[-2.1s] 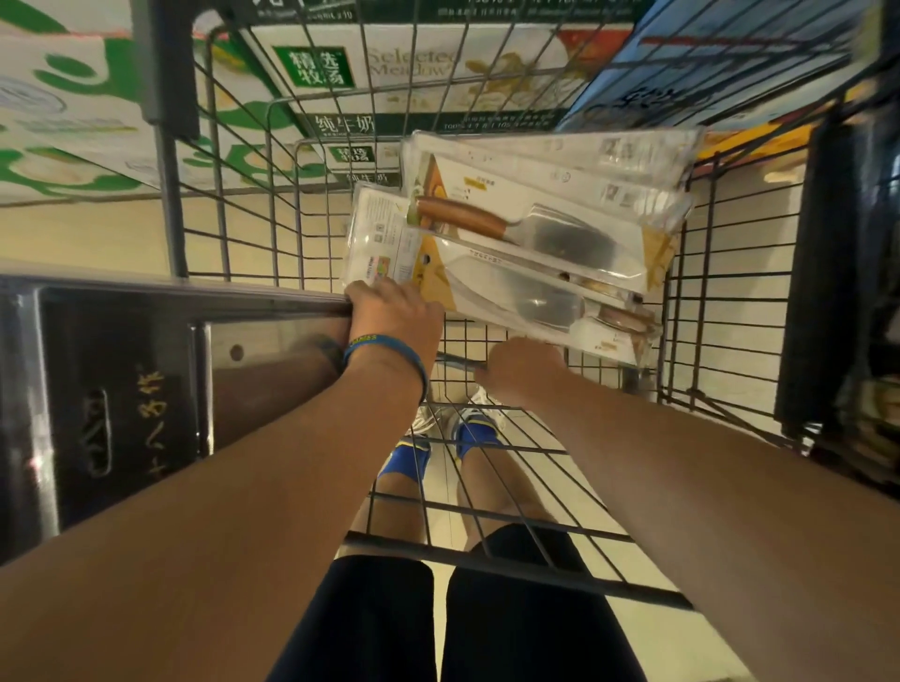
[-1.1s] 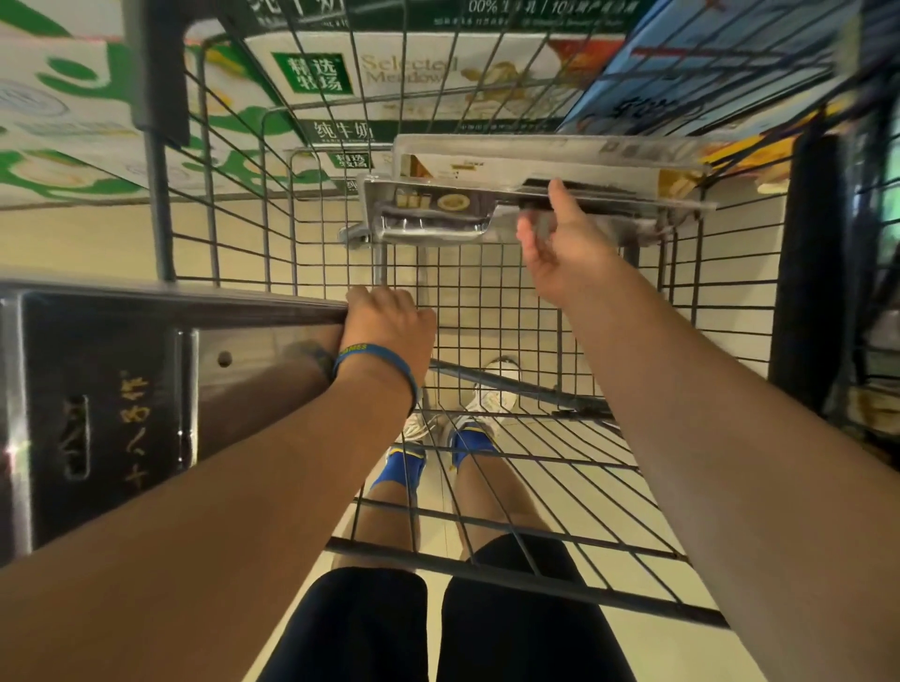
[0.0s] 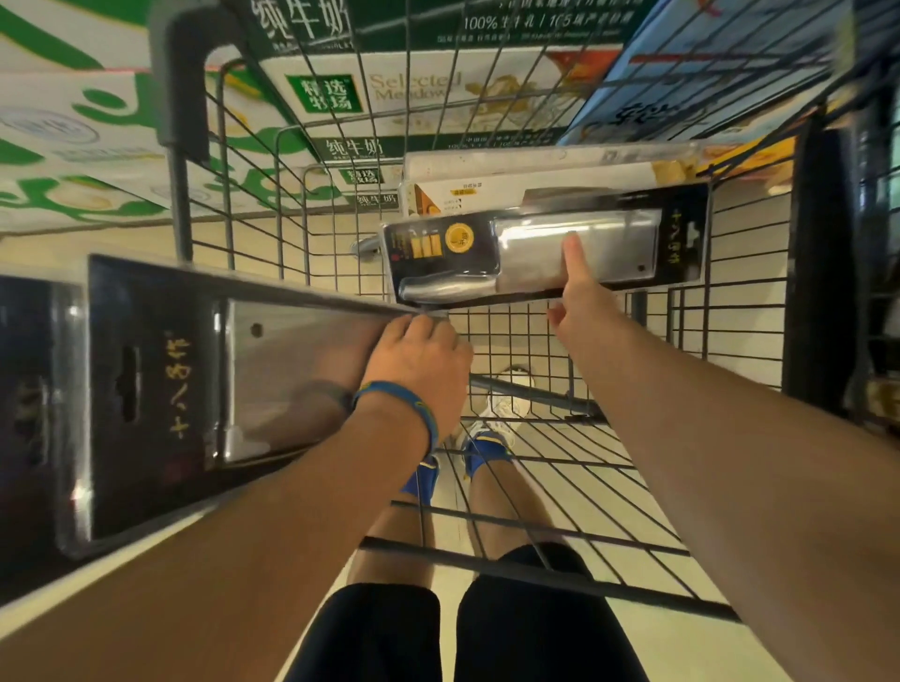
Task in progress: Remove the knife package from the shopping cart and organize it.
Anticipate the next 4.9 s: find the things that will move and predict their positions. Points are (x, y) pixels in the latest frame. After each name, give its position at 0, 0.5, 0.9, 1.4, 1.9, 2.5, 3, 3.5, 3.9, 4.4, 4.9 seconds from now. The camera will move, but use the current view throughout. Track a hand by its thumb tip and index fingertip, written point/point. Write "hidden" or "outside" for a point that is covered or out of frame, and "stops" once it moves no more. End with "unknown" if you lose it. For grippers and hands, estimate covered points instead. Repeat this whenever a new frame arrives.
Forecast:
black cleaver package: (546, 246) (515, 233) hidden hidden hidden hidden hidden hidden hidden hidden hidden
white package with wood-handled knife: (541, 190) (541, 190) (541, 190) (541, 190) (541, 190) (541, 190) (541, 190) (541, 190) (541, 190) (541, 190) (546, 216)
left hand: (454, 372)/(454, 344) (413, 405)/(408, 386) unknown
right hand: (567, 232)/(560, 281) (603, 297)/(572, 302) (852, 276)/(752, 352) unknown

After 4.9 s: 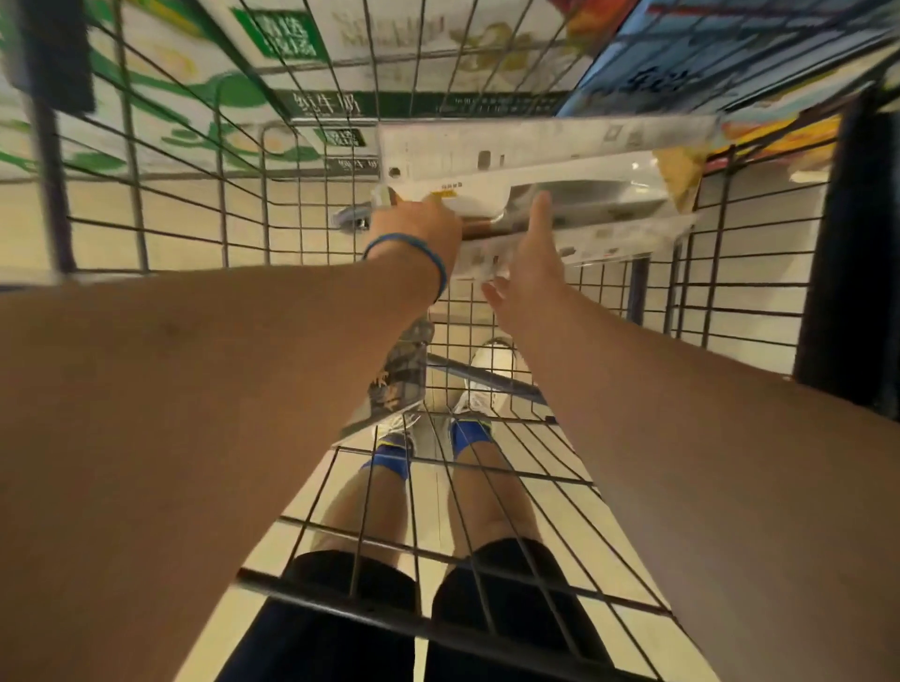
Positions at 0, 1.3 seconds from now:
bunch of white knife packages: (541, 145) (591, 181)
white package with wood-handled knife: (541, 197) (575, 207)
white package with wood-handled knife: (555, 246) (545, 263)
left hand: (423, 237)/(433, 224) (508, 193)/(482, 185)
right hand: (532, 188)/(501, 235) (547, 225)/(531, 236)

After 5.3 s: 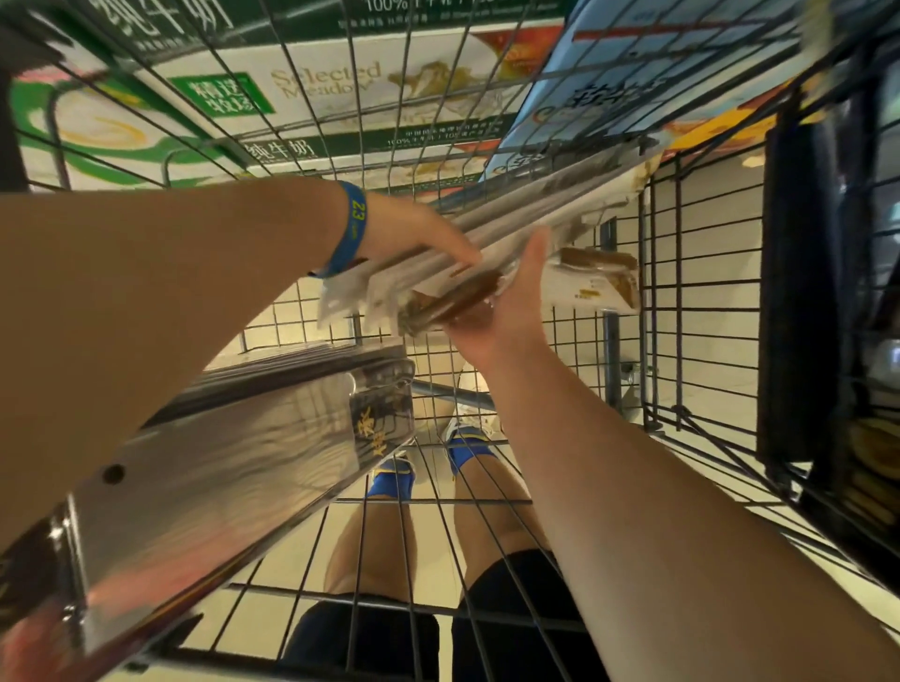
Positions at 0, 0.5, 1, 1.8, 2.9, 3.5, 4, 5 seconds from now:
bunch of white knife packages: (485, 225) (462, 215) (424, 199) (432, 230) (435, 224) (468, 204) (480, 222) (425, 235)
white package with wood-handled knife: (513, 253) (521, 271) (507, 379) (510, 323) hidden (481, 245) (480, 260) (432, 268)
white package with wood-handled knife: (570, 284) (570, 284) (570, 284) (570, 284) (570, 284) (570, 284) (522, 287) (433, 292)
right hand: (529, 220)/(468, 250) (491, 264)/(486, 288) (494, 369)/(500, 381) (527, 329)/(539, 344) unknown

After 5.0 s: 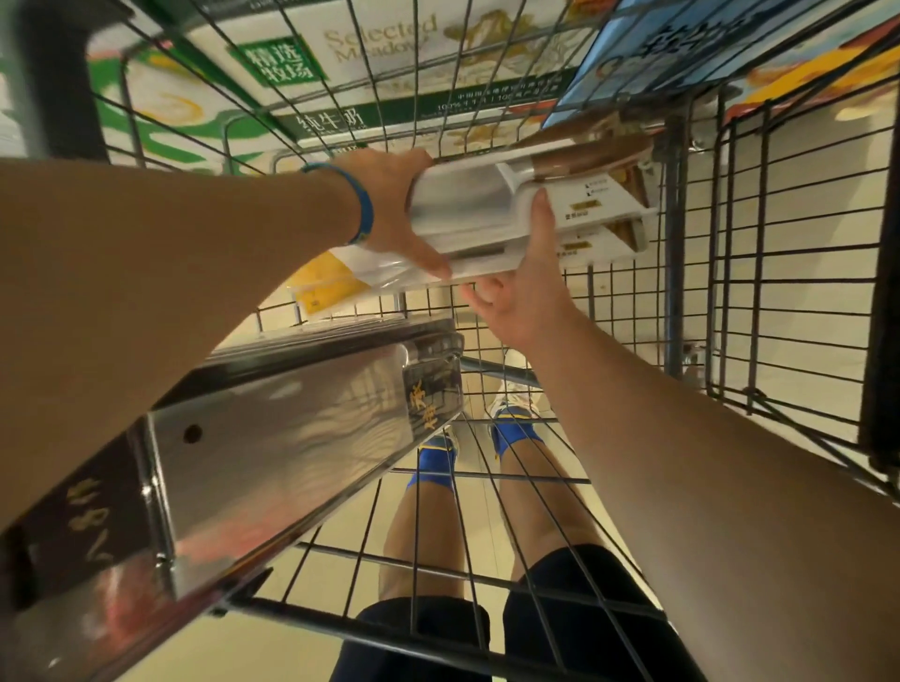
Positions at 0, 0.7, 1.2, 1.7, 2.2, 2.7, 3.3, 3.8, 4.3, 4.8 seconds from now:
bunch of white knife packages: (478, 204) (478, 205) (484, 194) (494, 151) (485, 173) (477, 199) (473, 183) (471, 194) stops
white package with wood-handled knife: (485, 239) (491, 236) (504, 225) (508, 170) (499, 205) (498, 223) (493, 202) (484, 220) (498, 226) (489, 230)
white package with wood-handled knife: (485, 264) (493, 266) (504, 274) (494, 218) (496, 252) (504, 257) (492, 244) (469, 264) (469, 277) (472, 286)
left hand: (461, 277)/(428, 193) (464, 275)/(397, 189) (461, 250)/(408, 181) (462, 202)/(390, 141) (456, 235)/(405, 165) (451, 263)/(395, 211) (461, 243)/(415, 199) (456, 267)/(390, 197) (458, 263)/(407, 173) (438, 254)/(387, 177)
right hand: (534, 195)/(491, 230) (521, 192)/(499, 268) (578, 237)/(540, 285) (516, 229)/(523, 222) (535, 223)/(532, 264) (536, 226)/(544, 240) (517, 220)/(501, 233) (490, 228)/(499, 282) (492, 240)/(505, 299) (488, 277)/(498, 340)

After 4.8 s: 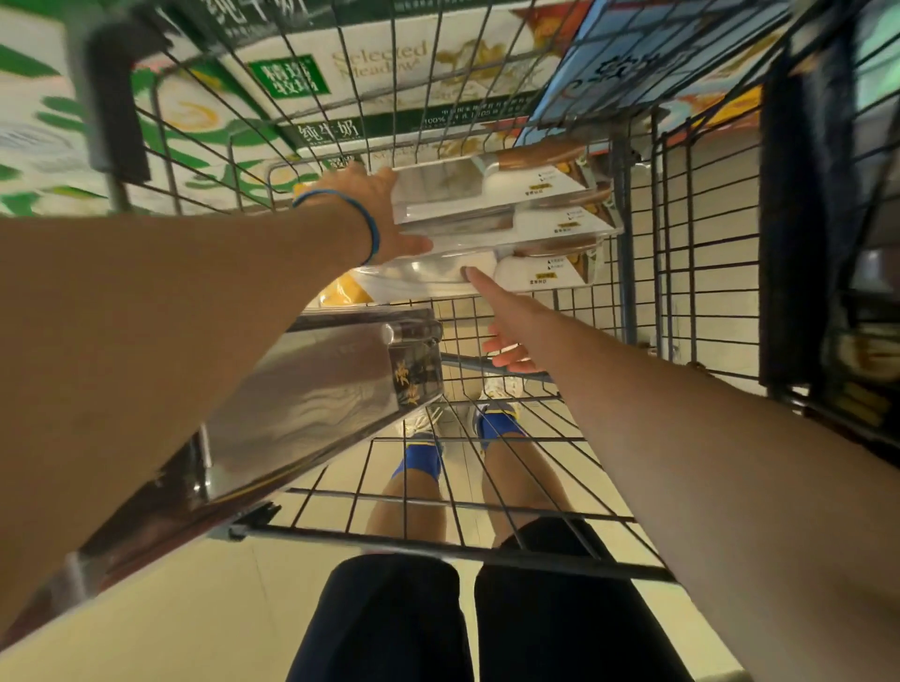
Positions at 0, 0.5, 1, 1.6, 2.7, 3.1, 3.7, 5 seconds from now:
white package with wood-handled knife: (471, 225) (493, 246) stops
left hand: (428, 244)/(381, 179) (474, 319)/(425, 272) unknown
right hand: (472, 265)/(481, 324) (572, 269)/(535, 330) unknown

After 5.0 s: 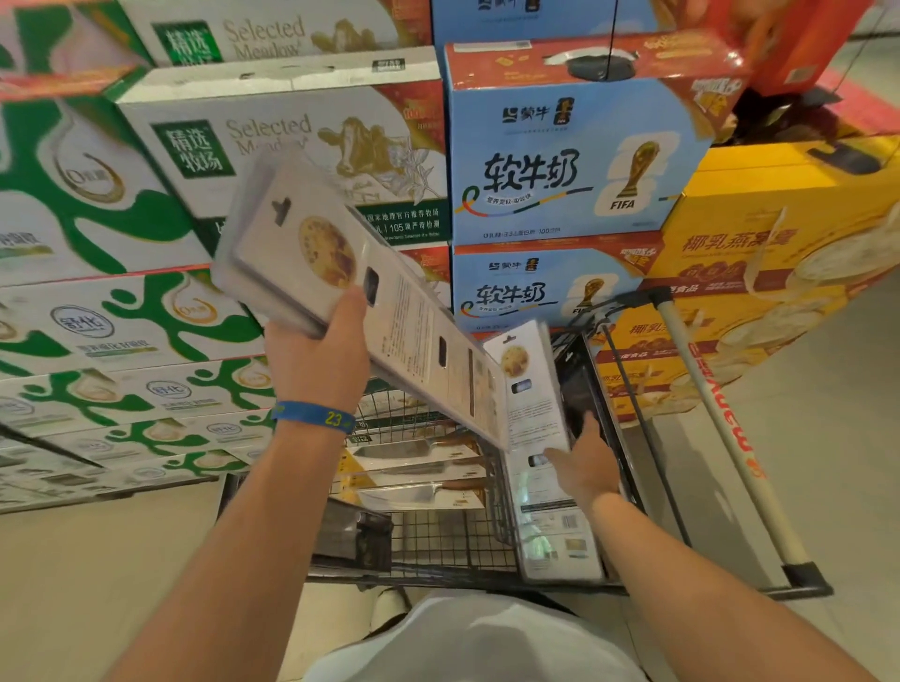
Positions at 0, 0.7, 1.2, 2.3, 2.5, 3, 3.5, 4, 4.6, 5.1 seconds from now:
bunch of cleaver packages: (368, 302) (380, 304) (406, 287) (302, 249) (300, 253) (346, 378) (387, 459) (431, 464) (414, 504) (419, 533)
black cleaver package: (544, 450) (543, 418) (543, 418) (552, 380) (531, 303) (361, 379) (400, 460) (433, 458) (415, 494) (422, 523)
left hand: (355, 284)/(363, 276) (366, 284)/(377, 277) (400, 264)/(408, 290) (295, 235)/(289, 250) (299, 248)/(296, 282) (354, 383)/(341, 370) (407, 484)/(387, 447) (432, 485)/(417, 445) (431, 529)/(421, 486) (439, 485)/(432, 470)
right hand: (549, 451)/(581, 415) (563, 411)/(564, 409) (550, 389)/(551, 372) (576, 339)/(561, 346) (532, 299)/(542, 286) (386, 461)/(371, 373) (427, 529)/(410, 466) (446, 467)/(419, 484) (413, 479)/(417, 475) (433, 497)/(422, 497)

